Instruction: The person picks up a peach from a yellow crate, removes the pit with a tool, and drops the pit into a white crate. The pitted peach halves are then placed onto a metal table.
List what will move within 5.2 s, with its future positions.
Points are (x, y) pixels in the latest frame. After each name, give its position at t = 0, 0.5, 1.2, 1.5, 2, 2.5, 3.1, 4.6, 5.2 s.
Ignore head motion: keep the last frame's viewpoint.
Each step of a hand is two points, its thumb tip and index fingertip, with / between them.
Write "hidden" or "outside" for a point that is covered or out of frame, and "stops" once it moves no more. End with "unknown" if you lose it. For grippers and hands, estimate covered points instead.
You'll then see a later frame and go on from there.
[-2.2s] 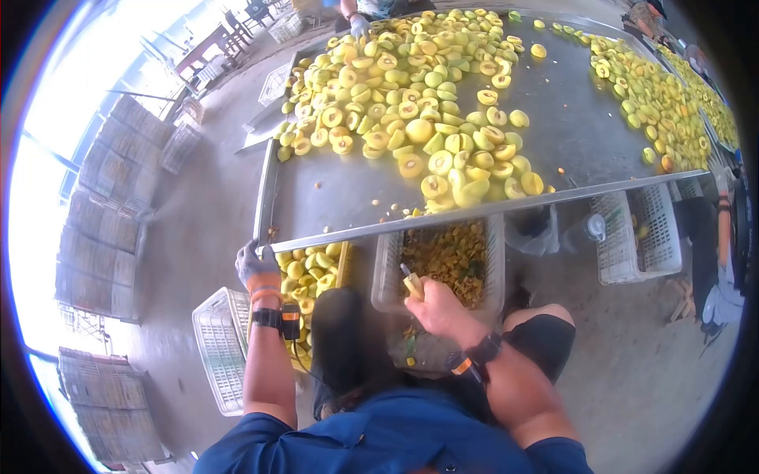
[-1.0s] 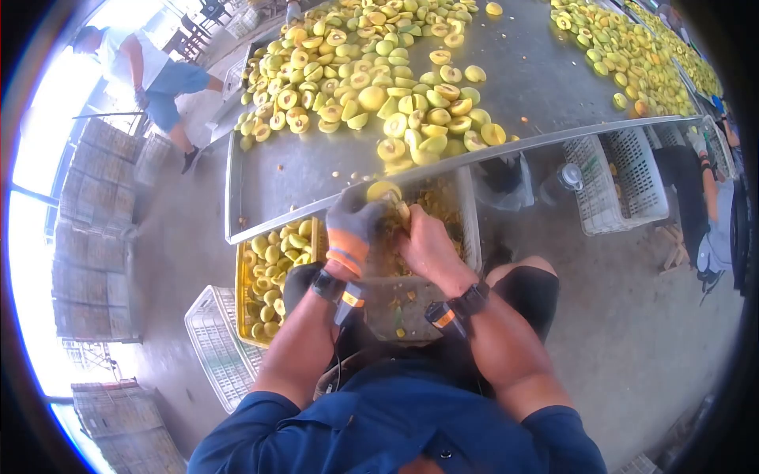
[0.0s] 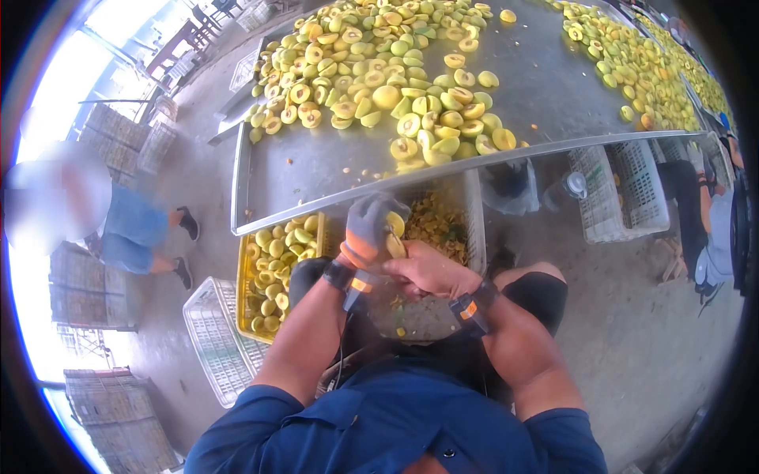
wooden-handled pitting tool: (395, 244) (390, 245) (395, 229) (396, 227) (396, 226) (429, 213) (386, 218) (375, 254) (400, 241)
yellow peach half: (394, 223) (380, 214) (391, 211) (390, 211) hidden hidden hidden hidden hidden
yellow peach half: hidden hidden (187, 234) (187, 234) (187, 234) (187, 234) (268, 173) (351, 241) (229, 276)
left hand: (396, 210)/(398, 197) (376, 207)/(369, 188) (378, 203)/(378, 210) (381, 206)/(382, 214) (384, 208)/(380, 213) (271, 256)/(269, 262) (293, 182)/(291, 171) (366, 204)/(382, 208) (274, 262)/(269, 244)
right hand: (387, 267)/(394, 274) (385, 268)/(392, 271) (384, 242)/(383, 232) (386, 238)/(387, 228) (386, 236)/(382, 229) (418, 226)/(421, 220) (379, 232)/(385, 225) (370, 277)/(371, 277) (393, 260)/(401, 265)

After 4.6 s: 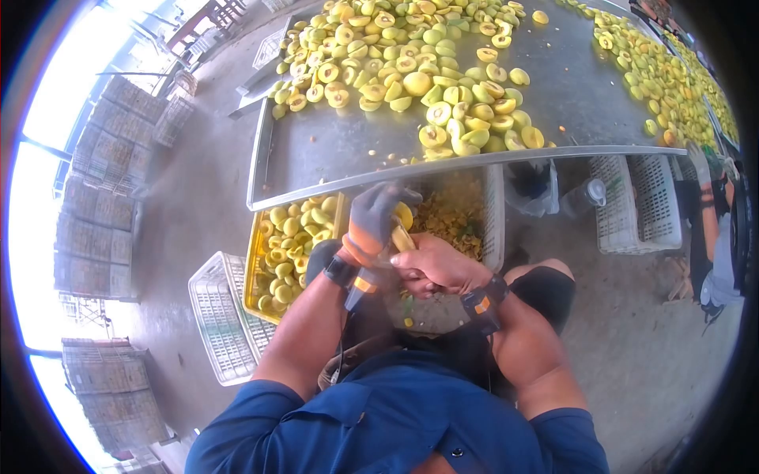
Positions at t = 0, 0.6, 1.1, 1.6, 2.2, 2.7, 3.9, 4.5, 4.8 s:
wooden-handled pitting tool: (402, 238) (424, 228) (418, 238) (409, 225) (412, 211) (430, 205) (419, 228) (420, 240) (416, 241)
yellow peach half: (402, 216) (248, 248) hidden hidden hidden hidden hidden hidden hidden
yellow peach half: (338, 98) (338, 98) (338, 98) (338, 98) (347, 110) (414, 177) (409, 203) (373, 200) hidden
left hand: (396, 186)/(411, 192) (290, 239)/(287, 221) (269, 286)/(266, 286) (298, 144)/(294, 139) (348, 110)/(348, 108) (414, 188)/(411, 170) (406, 203)/(410, 177) (368, 192)/(364, 175) (276, 225)/(283, 222)
right hand: (395, 261)/(395, 262) (415, 247)/(422, 253) (412, 253)/(423, 251) (402, 238)/(414, 232) (408, 224)/(418, 221) (428, 224)/(435, 216) (411, 252)/(409, 257) (414, 259)/(415, 257) (415, 258)/(424, 253)

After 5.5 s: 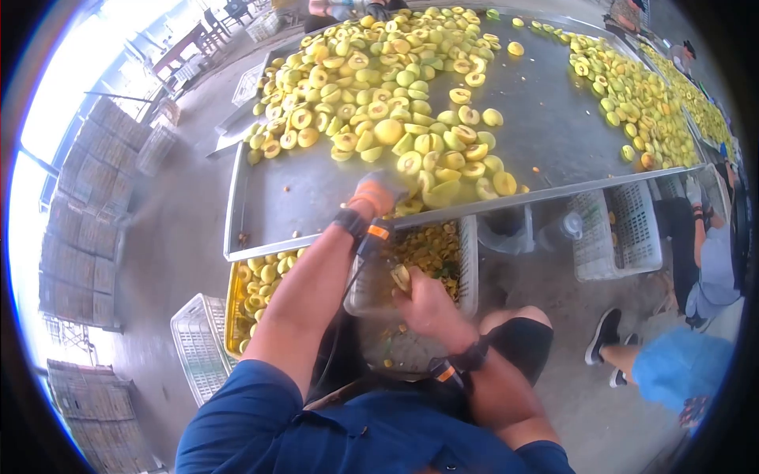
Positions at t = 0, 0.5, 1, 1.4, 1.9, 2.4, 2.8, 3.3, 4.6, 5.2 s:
wooden-handled pitting tool: (401, 276) (417, 254) (407, 280) (394, 295) (381, 301) (392, 293) (396, 292) (380, 281) (398, 263) (385, 280)
yellow peach half: (406, 185) (400, 222) (397, 266) (391, 274) (346, 260) hidden hidden hidden hidden hidden
yellow peach half: hidden hidden hidden hidden hidden hidden hidden hidden (385, 239) (382, 260)
left hand: (405, 192)/(395, 178) (397, 228)/(394, 207) (389, 255)/(395, 242) (392, 250)/(396, 244) (355, 247)/(343, 227) (263, 356)/(251, 340) (230, 321)/(232, 318) (298, 168)/(291, 160) (386, 247)/(376, 236) (374, 253)/(371, 239)
right hand: (397, 290)/(404, 282) (413, 270)/(422, 262) (396, 302)/(396, 305) (388, 318)/(382, 323) (377, 323)/(387, 329) (387, 307)/(395, 309) (391, 305)/(399, 307) (374, 293)/(386, 288) (389, 280)/(392, 270) (378, 295)/(378, 287)

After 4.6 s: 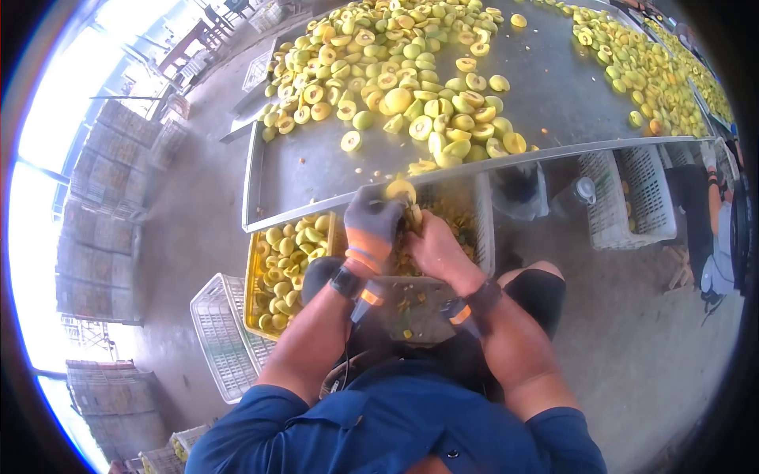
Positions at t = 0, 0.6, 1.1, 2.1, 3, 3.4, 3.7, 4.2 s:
wooden-handled pitting tool: (414, 216) (401, 233) (391, 248) (405, 249) (412, 206) (413, 214) (411, 220) (396, 247)
yellow peach half: (400, 192) (398, 215) (392, 222) hidden hidden hidden hidden hidden
yellow peach half: (351, 141) (351, 141) (351, 141) (351, 141) (393, 174) (403, 194) (403, 197) (394, 224)
left hand: (401, 200)/(391, 190) (390, 207)/(386, 194) (394, 219)/(392, 200) (229, 266)/(225, 260) (391, 187)/(389, 159) (397, 203)/(393, 178) (395, 205)/(394, 182) (392, 205)/(394, 191)
right hand: (406, 232)/(408, 224) (395, 248)/(395, 241) (386, 268)/(394, 270) (400, 264)/(413, 261) (408, 220)/(417, 214) (414, 231)/(419, 224) (409, 234)/(406, 229) (388, 267)/(388, 275)

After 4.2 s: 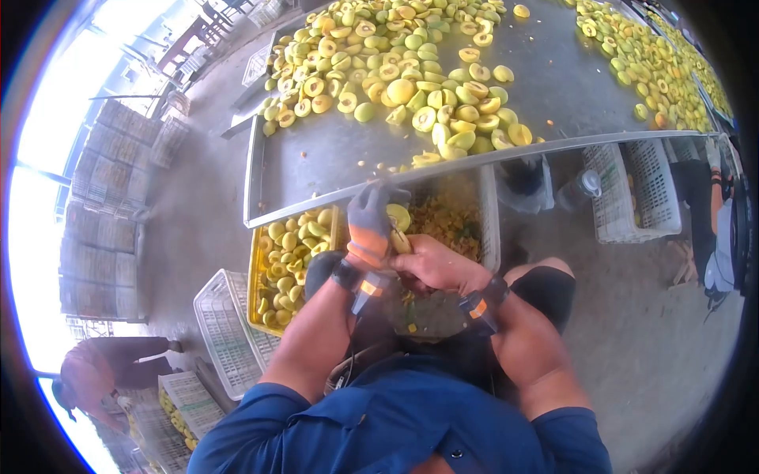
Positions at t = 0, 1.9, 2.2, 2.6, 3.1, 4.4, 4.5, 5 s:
wooden-handled pitting tool: (400, 242) (410, 236) (406, 233) (406, 215) (421, 195) (562, 176) (556, 171) (528, 179)
yellow-green peach half: (365, 113) (365, 113) (365, 113) (365, 107) (391, 171) (474, 209) stops
left hand: (395, 199)/(397, 184) (281, 316)/(281, 313) (249, 267)/(248, 263) (363, 113)/(359, 96) (375, 161)/(390, 155) (460, 215)/(459, 215) (464, 216)/(464, 214) (457, 208)/(457, 202)
right hand: (392, 262)/(391, 270) (408, 249)/(417, 242) (401, 246)/(413, 240) (404, 228)/(414, 222) (413, 210)/(416, 203) (541, 181)/(542, 181) (536, 176)/(539, 175) (508, 185)/(511, 183)

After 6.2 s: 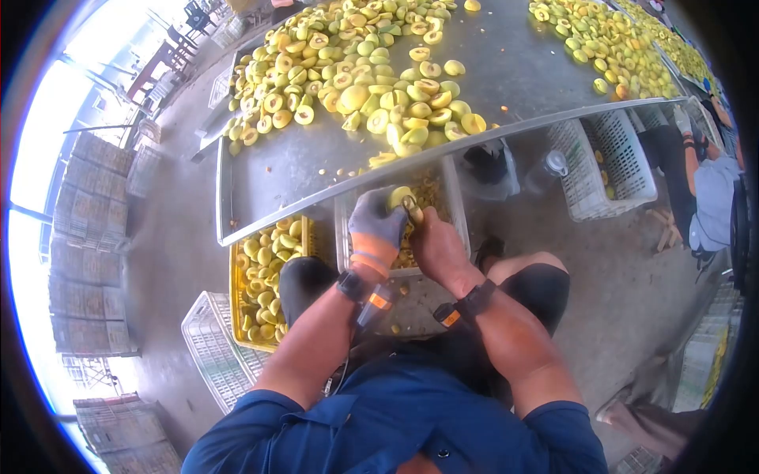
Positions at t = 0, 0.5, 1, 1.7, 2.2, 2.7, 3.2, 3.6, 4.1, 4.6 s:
wooden-handled pitting tool: (414, 211) (402, 222) (393, 235) (384, 238) (376, 236) (382, 215) (395, 201) (397, 197) (388, 210) (379, 228)
yellow-green peach half: (401, 199) (392, 214) (389, 215) (256, 254) hidden hidden hidden hidden hidden hidden
yellow peach half: (378, 121) (378, 121) (378, 121) (378, 121) (378, 121) (378, 121) (380, 127) (371, 171) (374, 194) (372, 207)
left hand: (401, 206)/(394, 191) (387, 202)/(389, 189) (385, 205)/(384, 188) (248, 246)/(250, 239) (250, 312)/(251, 310) (340, 141)/(334, 124) (386, 131)/(377, 122) (375, 177)/(371, 161) (368, 192)/(369, 178) (368, 198)/(372, 187)
right hand: (417, 232)/(426, 224) (399, 243)/(393, 241) (384, 255)/(385, 262) (376, 254)/(385, 258) (372, 249)/(379, 252) (375, 228)/(384, 221) (387, 215)/(396, 212) (393, 214)/(400, 205) (385, 231)/(383, 220) (372, 245)/(372, 249)

